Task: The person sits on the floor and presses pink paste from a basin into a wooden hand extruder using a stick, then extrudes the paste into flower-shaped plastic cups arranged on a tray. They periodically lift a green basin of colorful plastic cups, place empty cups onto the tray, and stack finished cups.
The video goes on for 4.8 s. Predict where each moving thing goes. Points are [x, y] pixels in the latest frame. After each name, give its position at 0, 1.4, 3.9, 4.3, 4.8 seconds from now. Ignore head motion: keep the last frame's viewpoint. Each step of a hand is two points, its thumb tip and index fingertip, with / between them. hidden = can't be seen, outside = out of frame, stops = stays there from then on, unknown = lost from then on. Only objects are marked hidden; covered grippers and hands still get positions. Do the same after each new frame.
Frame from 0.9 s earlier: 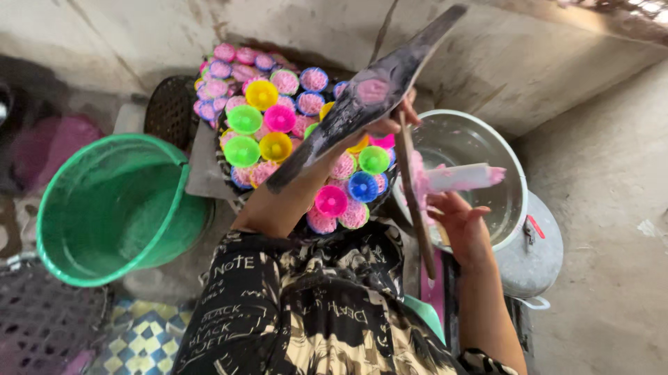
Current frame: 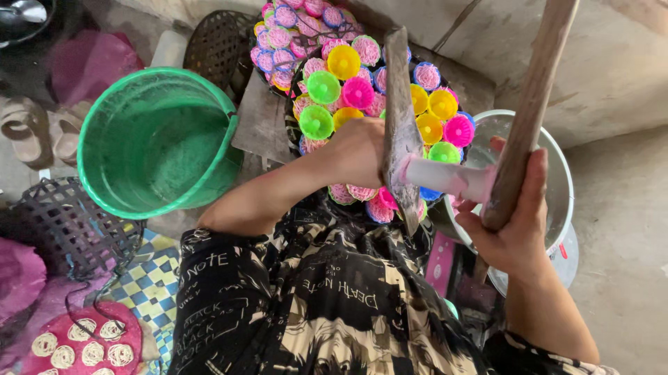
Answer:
dark wooden extruder handle with metal barrel: [401, 161] [458, 195] [459, 184] [461, 198] [455, 195]
wooden extruder plunger with white piston: [522, 135] [519, 181] [490, 183] [488, 196] [479, 192]
left hand: [392, 171]/[393, 154] [435, 44]/[487, 51] [444, 70]/[459, 87] [451, 78]/[456, 99] [446, 72]/[447, 98]
right hand: [457, 212]/[539, 154] [573, 247]/[483, 242] [514, 228]/[489, 243] [513, 241]/[504, 258] [504, 238]/[490, 250]

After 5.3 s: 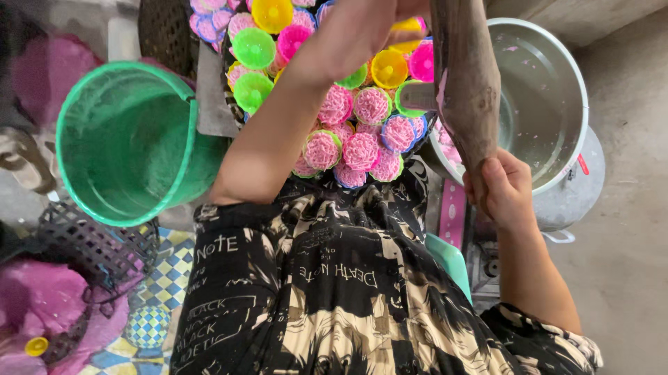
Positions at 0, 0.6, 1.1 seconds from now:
wooden extruder plunger with white piston: [471, 94] [298, 129] [303, 133]
left hand: outside [323, 129]/[316, 106] [325, 137]/[315, 114]
right hand: [491, 160]/[469, 163] [405, 173]/[397, 162] [409, 162]/[403, 145]

